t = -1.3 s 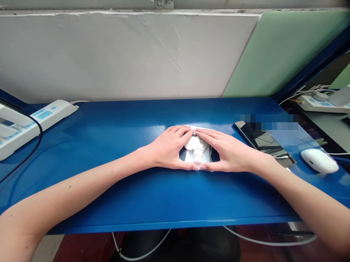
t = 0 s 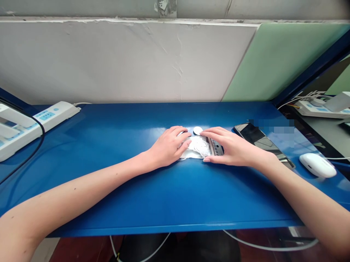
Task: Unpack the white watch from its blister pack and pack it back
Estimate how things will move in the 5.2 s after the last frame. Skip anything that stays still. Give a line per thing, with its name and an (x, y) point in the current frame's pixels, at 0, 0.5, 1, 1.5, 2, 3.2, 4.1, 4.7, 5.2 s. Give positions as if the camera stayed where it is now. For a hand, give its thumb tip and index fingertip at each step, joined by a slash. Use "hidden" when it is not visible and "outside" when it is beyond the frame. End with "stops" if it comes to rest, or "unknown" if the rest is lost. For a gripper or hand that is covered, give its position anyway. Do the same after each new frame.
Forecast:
clear plastic blister pack: (199, 148) (199, 147) (199, 147) (199, 146) (198, 140) (196, 143) (197, 143) (199, 141) (197, 143)
left hand: (191, 142)/(192, 136) (190, 162)/(192, 135) (190, 160)/(191, 135) (189, 157)/(191, 134) (188, 143)/(188, 134) (189, 147)/(188, 134) (191, 152)/(189, 134) (191, 152)/(186, 133) (190, 152)/(192, 134)
right hand: (205, 161)/(198, 136) (208, 162)/(203, 136) (210, 162)/(204, 136) (209, 162)/(204, 138) (211, 149)/(203, 138) (205, 152)/(200, 135) (205, 156)/(201, 132) (207, 153)/(203, 132) (202, 152)/(197, 136)

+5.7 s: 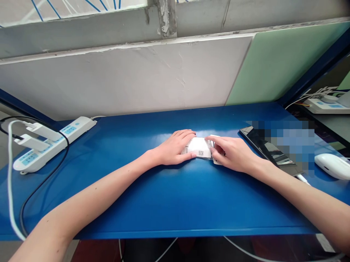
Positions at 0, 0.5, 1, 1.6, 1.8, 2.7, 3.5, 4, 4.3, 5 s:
right hand: (211, 148)/(205, 142) (214, 147)/(204, 140) (214, 142)/(210, 143) (211, 149)/(206, 142) (209, 149)/(206, 146) (216, 142)/(214, 143) (221, 136)/(216, 135) (295, 164)/(290, 152) (288, 164)/(292, 155) (288, 164)/(292, 155)

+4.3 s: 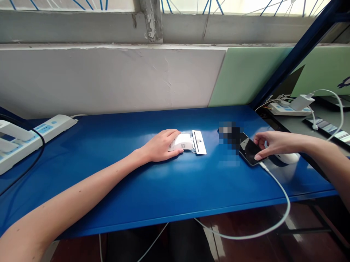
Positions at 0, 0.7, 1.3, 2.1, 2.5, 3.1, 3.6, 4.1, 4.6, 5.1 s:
right hand: (254, 155)/(257, 148) (253, 155)/(257, 148) (200, 134)/(198, 137) (191, 146)/(188, 144) (192, 144)/(190, 144) (192, 143)/(188, 141) (195, 141)/(193, 138) (196, 144)/(194, 137) (192, 145)/(190, 140) (196, 142)/(194, 138)

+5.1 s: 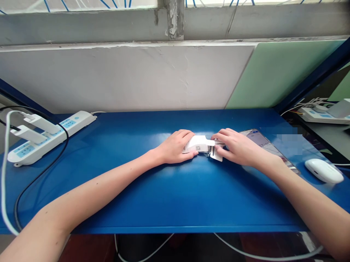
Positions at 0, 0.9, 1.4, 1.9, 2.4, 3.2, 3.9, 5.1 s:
clear plastic blister pack: (201, 146) (202, 146) (202, 148) (212, 151) stops
white wristwatch: (212, 142) (242, 122) (223, 119) (202, 107) (199, 112) (201, 110) (201, 114) (203, 117)
left hand: (197, 154)/(197, 139) (197, 155)/(198, 138) (204, 155)/(205, 137) (209, 132)/(217, 146) (203, 135)/(213, 147) (204, 133)/(215, 145) (203, 136)/(215, 149) (210, 142)/(217, 147)
right hand: (215, 146)/(211, 142) (229, 125)/(230, 127) (220, 116)/(217, 127) (203, 100)/(190, 103) (200, 109)/(186, 108) (202, 105)/(187, 102) (198, 109)/(184, 110) (195, 111)/(187, 114)

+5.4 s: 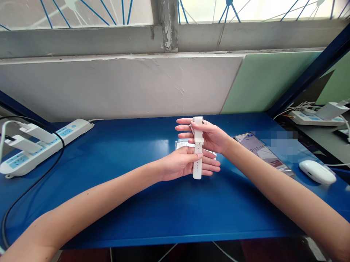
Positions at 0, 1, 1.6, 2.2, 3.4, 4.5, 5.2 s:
white wristwatch: (197, 127) (197, 127) (196, 128) (200, 127) (211, 114) (198, 136) (200, 139)
left hand: (208, 155)/(218, 158) (206, 153)/(217, 157) (209, 151)/(217, 156) (201, 146)/(215, 157) (204, 141)/(214, 149) (207, 146)/(214, 154) (209, 150)/(214, 156)
right hand: (189, 124)/(179, 121) (198, 113)/(179, 122) (192, 117)/(185, 123) (195, 119)/(180, 118) (212, 97)/(195, 100) (201, 110)/(178, 116) (203, 108)/(179, 119)

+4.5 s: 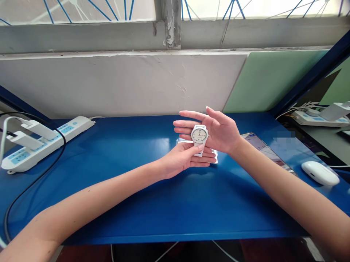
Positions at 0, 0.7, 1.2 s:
white wristwatch: (200, 135) (202, 138) (194, 120)
left hand: (209, 145)/(215, 153) (211, 149)/(216, 155) (193, 130)/(194, 132)
right hand: (203, 108)/(180, 114) (206, 106)/(181, 117) (206, 108)/(198, 119)

